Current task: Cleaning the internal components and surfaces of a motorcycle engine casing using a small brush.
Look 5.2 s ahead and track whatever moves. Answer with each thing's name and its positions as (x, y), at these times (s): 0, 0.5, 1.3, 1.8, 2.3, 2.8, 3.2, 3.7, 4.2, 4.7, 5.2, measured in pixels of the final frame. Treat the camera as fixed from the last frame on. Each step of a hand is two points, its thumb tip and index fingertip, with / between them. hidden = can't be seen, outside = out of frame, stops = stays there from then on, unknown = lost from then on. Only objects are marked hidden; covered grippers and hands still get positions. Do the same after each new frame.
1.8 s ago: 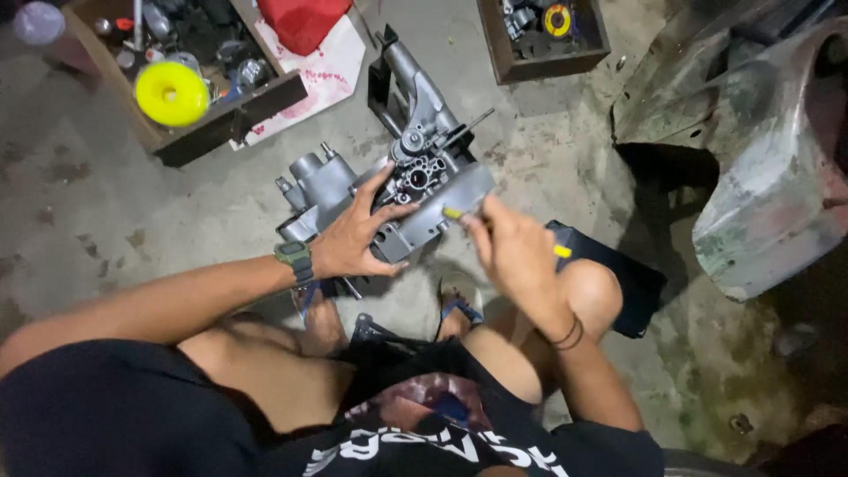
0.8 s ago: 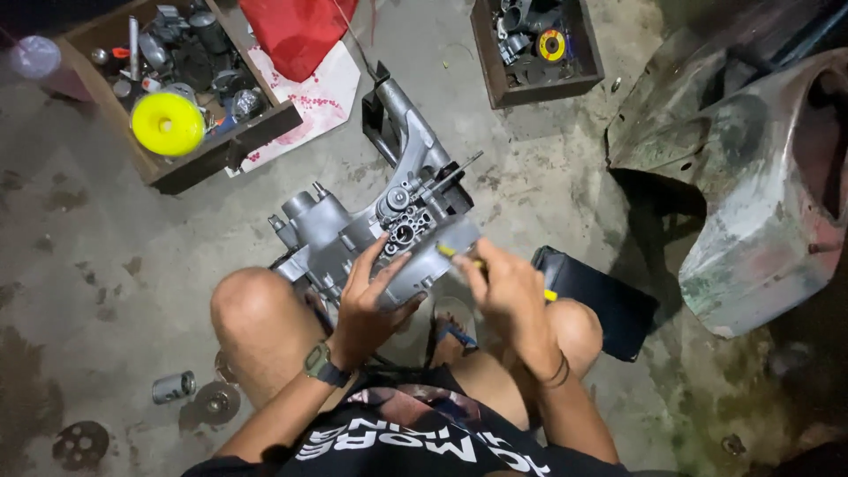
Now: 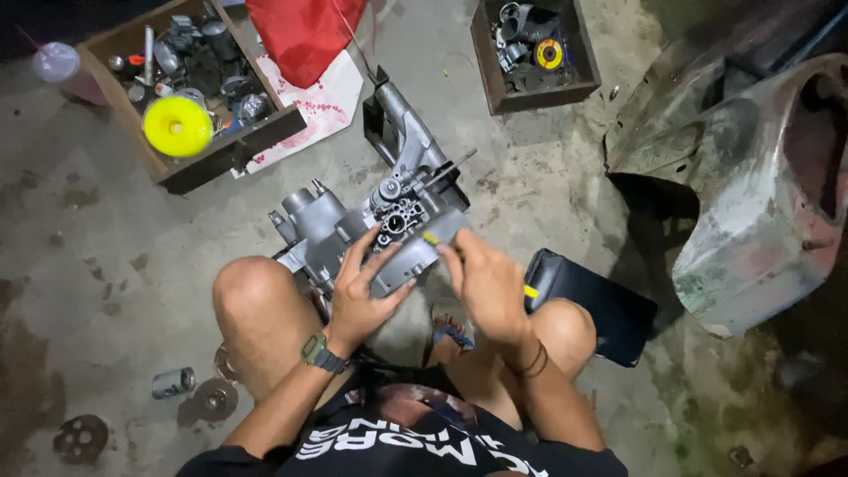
small yellow-handled brush: (480, 265) (502, 245) (461, 266) (502, 247) (471, 266) (509, 244) (502, 252) (491, 259) (499, 255) (494, 256) (487, 259)
left hand: (413, 278)/(401, 245) (408, 275)/(397, 243) (398, 273)/(389, 241) (405, 277)/(399, 241) (403, 276)/(385, 231) (402, 268)/(373, 232) (399, 268)/(387, 239) (401, 266)/(387, 247) stops
right hand: (439, 249)/(457, 261) (467, 223)/(481, 234) (432, 247)/(449, 252) (467, 222)/(483, 230) (432, 248)/(451, 257) (477, 219)/(491, 228) (467, 229)/(479, 240) (454, 236)/(470, 246) (465, 235)/(479, 244) (459, 236)/(473, 244) (452, 240)/(462, 246)

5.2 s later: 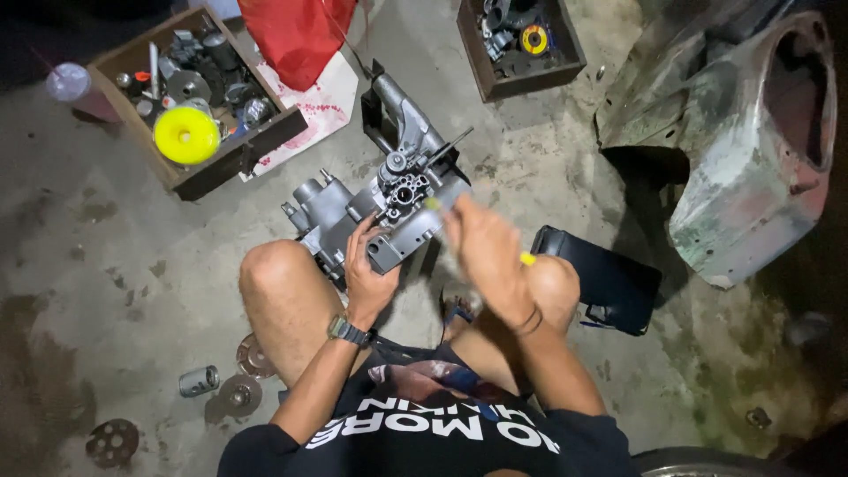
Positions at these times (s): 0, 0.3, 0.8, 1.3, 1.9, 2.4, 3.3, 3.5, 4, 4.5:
small yellow-handled brush: (480, 232) (492, 224) (491, 226) (477, 240) (494, 228) (488, 228) (472, 238) (494, 222) (496, 214) (481, 230)
right hand: (446, 215)/(456, 222) (459, 207)/(469, 215) (457, 208)/(471, 218) (441, 225)/(457, 233) (460, 208)/(472, 216) (453, 212)/(466, 219) (435, 225)/(454, 233) (458, 201)/(473, 213) (463, 193)/(477, 204) (446, 213)/(463, 225)

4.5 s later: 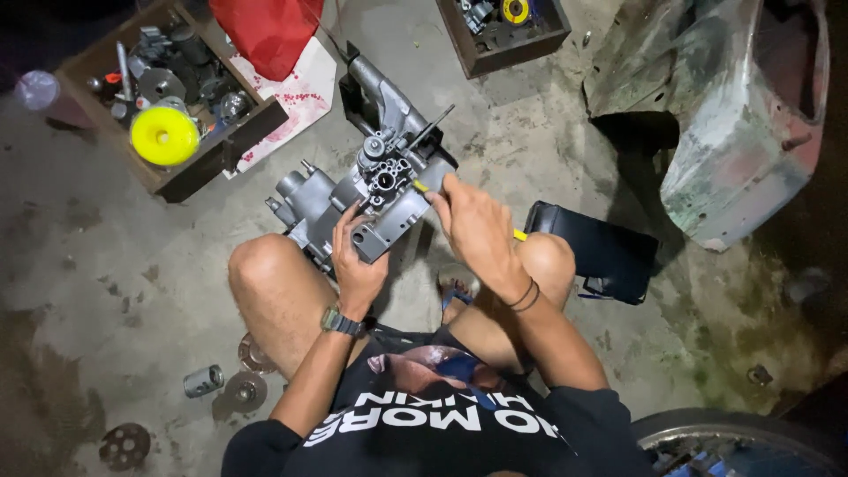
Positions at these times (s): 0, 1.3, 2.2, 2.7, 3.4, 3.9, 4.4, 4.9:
small yellow-handled brush: (469, 211) (469, 217) (491, 201) (466, 225) (476, 222) (481, 211) (485, 205) (470, 218)
right hand: (431, 195)/(450, 207) (431, 203)/(451, 213) (454, 182)/(470, 191) (427, 214)/(447, 222) (437, 207)/(453, 215) (445, 196)/(457, 204) (450, 188)/(463, 195) (430, 200)/(444, 210)

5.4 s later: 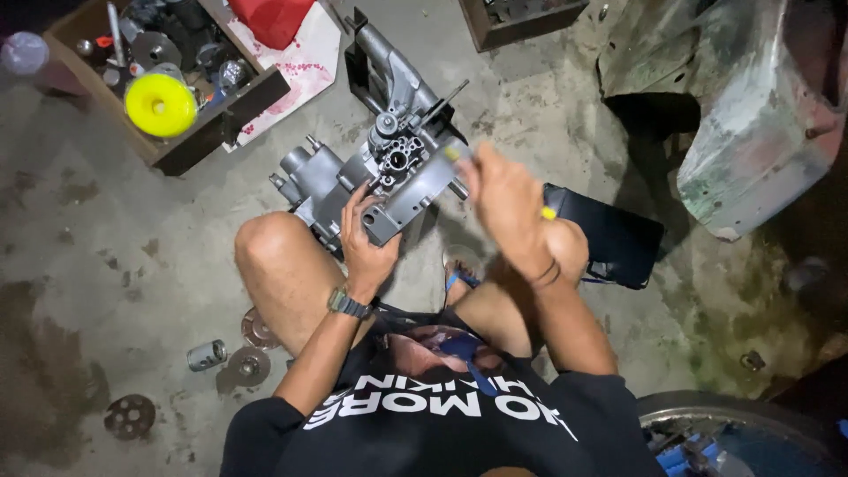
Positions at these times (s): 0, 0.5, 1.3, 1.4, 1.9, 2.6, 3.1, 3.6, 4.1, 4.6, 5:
small yellow-handled brush: (500, 184) (484, 194) (495, 183) (500, 182) (475, 197) (483, 185) (489, 178) (474, 202) (496, 153) (484, 142) (495, 137)
left hand: (404, 220)/(382, 198) (413, 233)/(382, 198) (407, 232)/(380, 197) (409, 231)/(383, 197) (406, 226)/(380, 197) (403, 222)/(370, 193) (404, 239)/(374, 188) (390, 249)/(342, 219) (396, 244)/(353, 211) (394, 231)/(355, 205) (393, 235)/(352, 209)
right hand: (461, 164)/(480, 174) (444, 177)/(459, 186) (457, 165)/(474, 170) (460, 160)/(476, 167) (437, 183)/(454, 190) (446, 170)/(460, 174) (454, 158)/(469, 165) (431, 186)/(457, 192) (453, 151)/(466, 157) (444, 142)/(457, 152) (459, 131)/(479, 146)

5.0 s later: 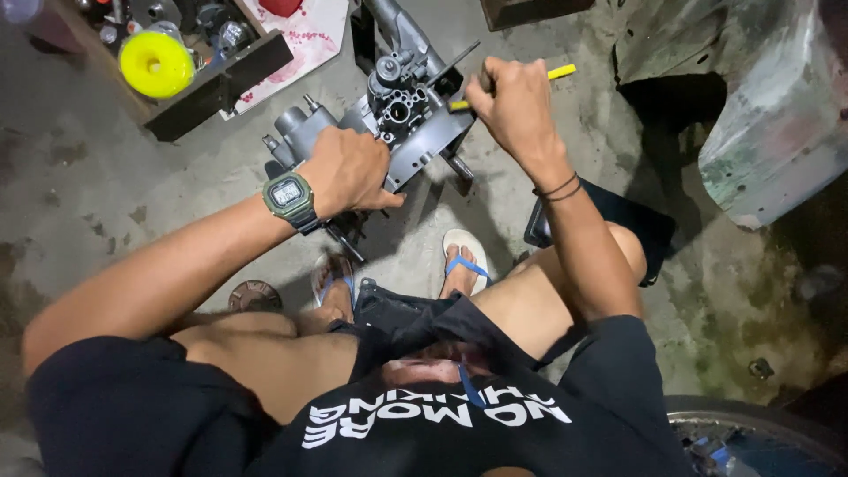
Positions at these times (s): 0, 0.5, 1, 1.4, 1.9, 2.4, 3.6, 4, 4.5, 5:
small yellow-handled brush: (511, 87) (485, 107) (502, 94) (508, 88) (485, 107) (506, 96) (493, 105) (515, 93) (489, 114) (505, 95)
left hand: (397, 197)/(354, 168) (398, 194)/(358, 163) (397, 196)/(359, 164) (398, 196)/(362, 164) (399, 195)/(363, 162) (400, 199)/(367, 148) (401, 201)/(361, 156) (403, 202)/(362, 159) (400, 201)/(367, 152) (400, 199)/(368, 146)
right hand: (473, 80)/(494, 97) (441, 105)/(454, 121) (457, 94)/(478, 107) (464, 82)/(488, 102) (440, 105)/(453, 123) (457, 99)/(478, 107) (442, 105)/(464, 120) (473, 89)/(489, 102) (443, 113)/(461, 127) (460, 92)/(480, 108)

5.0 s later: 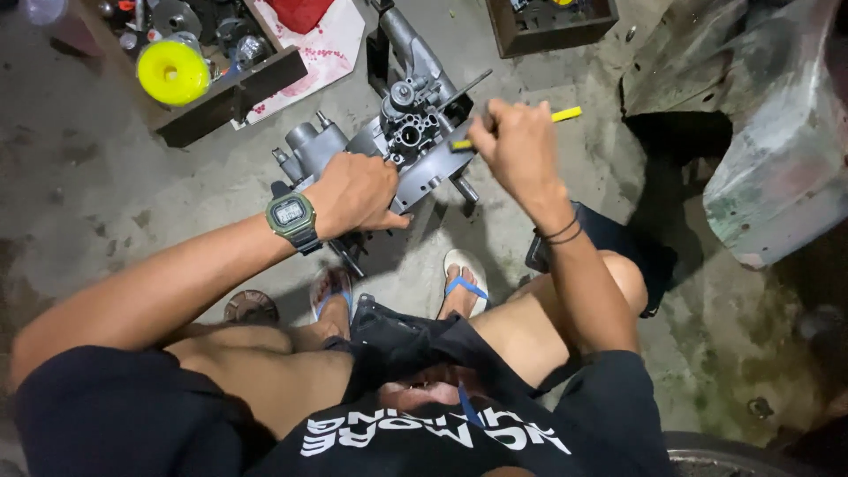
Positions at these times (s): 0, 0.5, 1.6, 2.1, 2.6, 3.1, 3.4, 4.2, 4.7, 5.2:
small yellow-handled brush: (517, 129) (500, 146) (510, 143) (539, 126) (505, 146) (533, 129) (530, 128) (537, 134) (508, 146) (537, 128)
right hand: (474, 123)/(492, 139) (458, 145)/(474, 159) (468, 141)/(486, 153) (504, 119)/(519, 135) (463, 141)/(482, 156) (498, 115)/(510, 138) (494, 121)/(509, 139) (496, 124)/(508, 137) (467, 137)/(479, 154) (501, 116)/(515, 136)

